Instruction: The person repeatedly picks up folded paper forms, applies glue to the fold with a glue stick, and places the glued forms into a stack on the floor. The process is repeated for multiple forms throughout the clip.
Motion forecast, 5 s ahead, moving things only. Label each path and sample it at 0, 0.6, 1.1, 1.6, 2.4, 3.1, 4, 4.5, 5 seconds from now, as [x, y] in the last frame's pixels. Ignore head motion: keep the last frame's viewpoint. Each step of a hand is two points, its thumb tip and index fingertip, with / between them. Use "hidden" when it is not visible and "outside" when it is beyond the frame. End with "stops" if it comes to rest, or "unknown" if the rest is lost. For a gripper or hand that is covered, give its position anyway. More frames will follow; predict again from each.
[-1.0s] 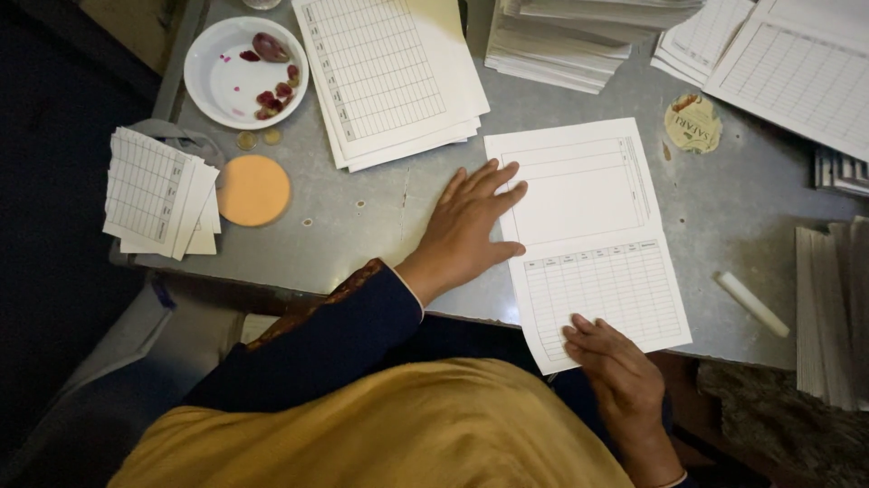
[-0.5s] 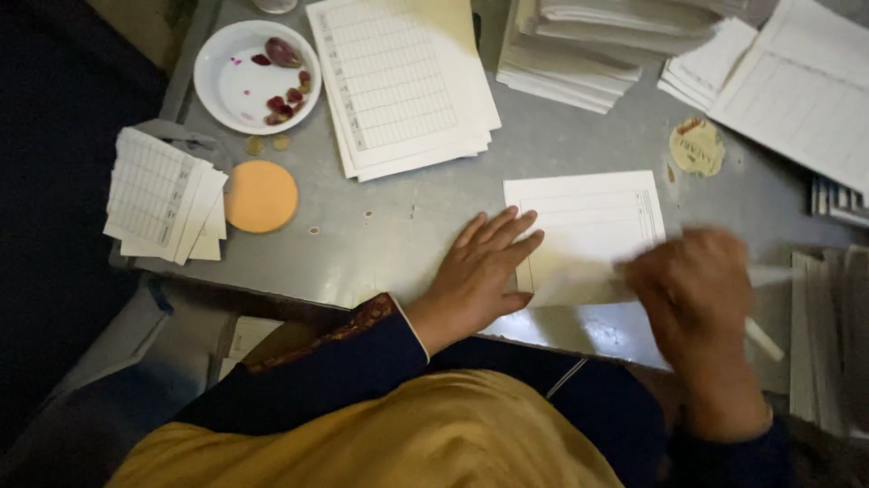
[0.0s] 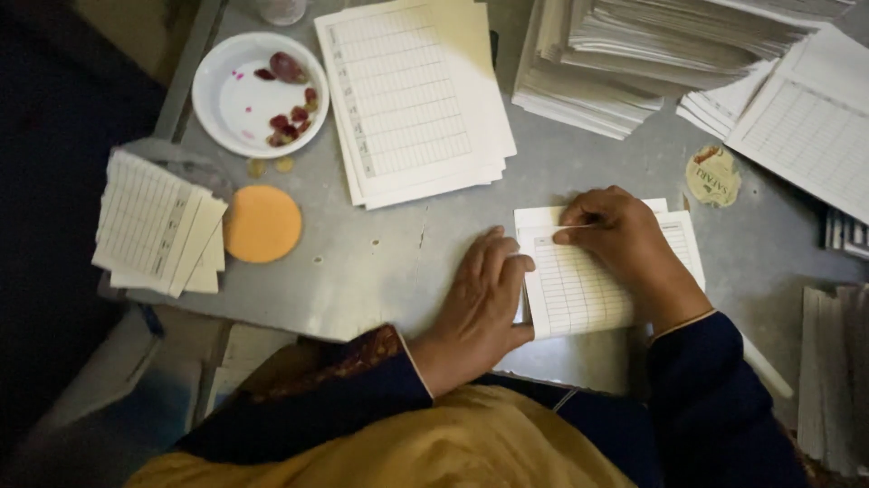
white printed paper form: [606, 274] [600, 269] [602, 270] [604, 272] [599, 270] [614, 255] [599, 260] [621, 269] [616, 259]
thin white glue stick: [764, 366] [764, 366] [764, 366] [764, 366] [764, 366] [764, 366] [764, 366] [764, 366] [694, 313]
left hand: [527, 323]/[530, 270] [535, 323]/[566, 263] [536, 324]/[565, 262] [533, 326]/[565, 262] [528, 323]/[568, 269] [594, 287]/[616, 277] [566, 278]/[607, 264] [600, 296]/[622, 282] [607, 273]/[621, 263]
right hand: [558, 234]/[562, 221] [554, 230]/[563, 230] [554, 231]/[563, 230] [558, 231]/[564, 231] [623, 280]/[599, 266] [607, 276]/[611, 259] outside [718, 354]/[759, 323] [688, 317]/[703, 304]

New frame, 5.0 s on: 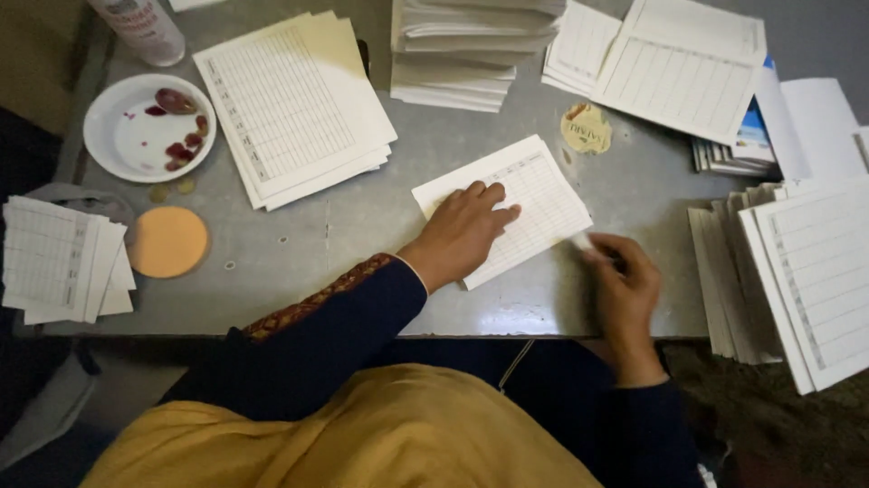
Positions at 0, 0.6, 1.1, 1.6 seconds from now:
thin white glue stick: [588, 248] [474, 290] [561, 257] [633, 228]
left hand: [500, 226]/[513, 216] [502, 234]/[515, 214] [480, 293]/[515, 208] [482, 291]/[514, 211]
right hand: [580, 251]/[590, 237] [489, 301]/[481, 306] [502, 267]/[500, 270] [636, 231]/[638, 230]

